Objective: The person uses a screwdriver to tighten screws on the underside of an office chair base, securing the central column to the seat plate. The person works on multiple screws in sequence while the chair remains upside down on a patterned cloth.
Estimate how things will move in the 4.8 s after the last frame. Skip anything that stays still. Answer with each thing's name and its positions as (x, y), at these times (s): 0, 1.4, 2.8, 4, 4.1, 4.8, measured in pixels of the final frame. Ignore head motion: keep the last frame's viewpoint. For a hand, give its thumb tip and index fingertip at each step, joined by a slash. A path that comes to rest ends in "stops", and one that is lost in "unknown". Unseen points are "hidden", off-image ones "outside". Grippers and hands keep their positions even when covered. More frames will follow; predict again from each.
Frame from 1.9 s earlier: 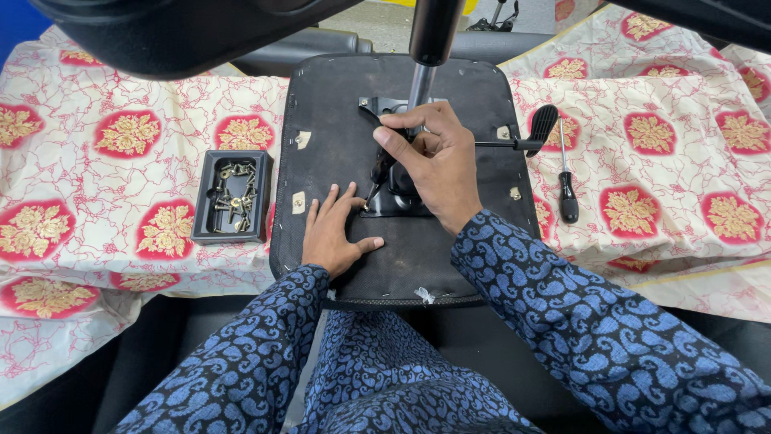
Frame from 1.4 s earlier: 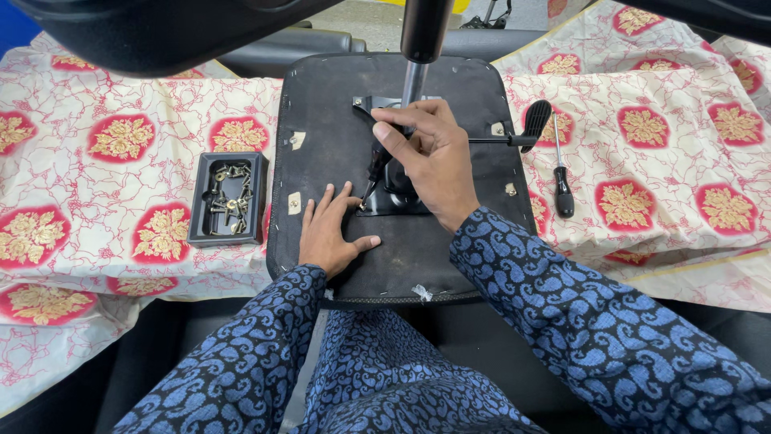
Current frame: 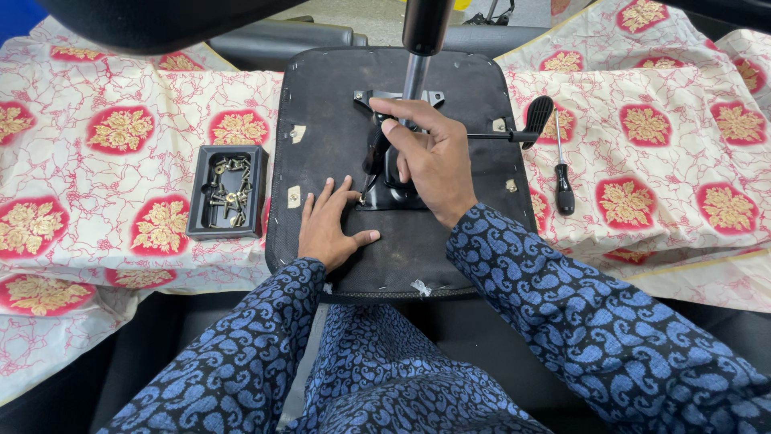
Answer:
right hand: (386, 128)/(374, 108) (371, 125)/(365, 101) (371, 124)/(363, 111) (377, 121)/(370, 106) stops

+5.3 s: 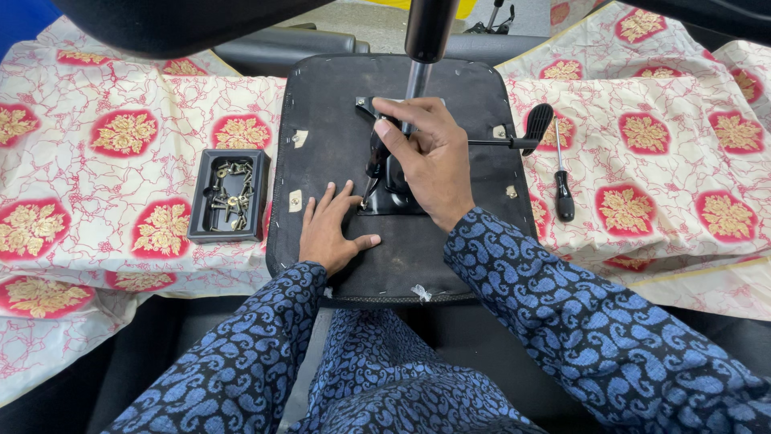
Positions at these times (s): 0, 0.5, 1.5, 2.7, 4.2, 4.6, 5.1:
right hand: (381, 128)/(377, 104) (374, 129)/(374, 109) (387, 128)/(380, 106) (383, 127)/(380, 98) (382, 129)/(382, 110) (387, 131)/(382, 114) (398, 127)/(397, 89)

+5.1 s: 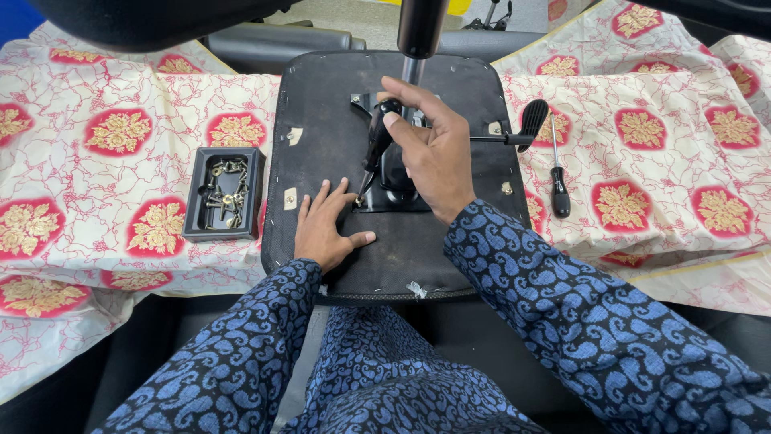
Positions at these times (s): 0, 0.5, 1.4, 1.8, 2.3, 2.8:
right hand: (390, 123)/(388, 85) (379, 120)/(378, 92) (377, 127)/(376, 108) (389, 127)/(378, 104) (388, 122)/(379, 97) (381, 125)/(380, 95)

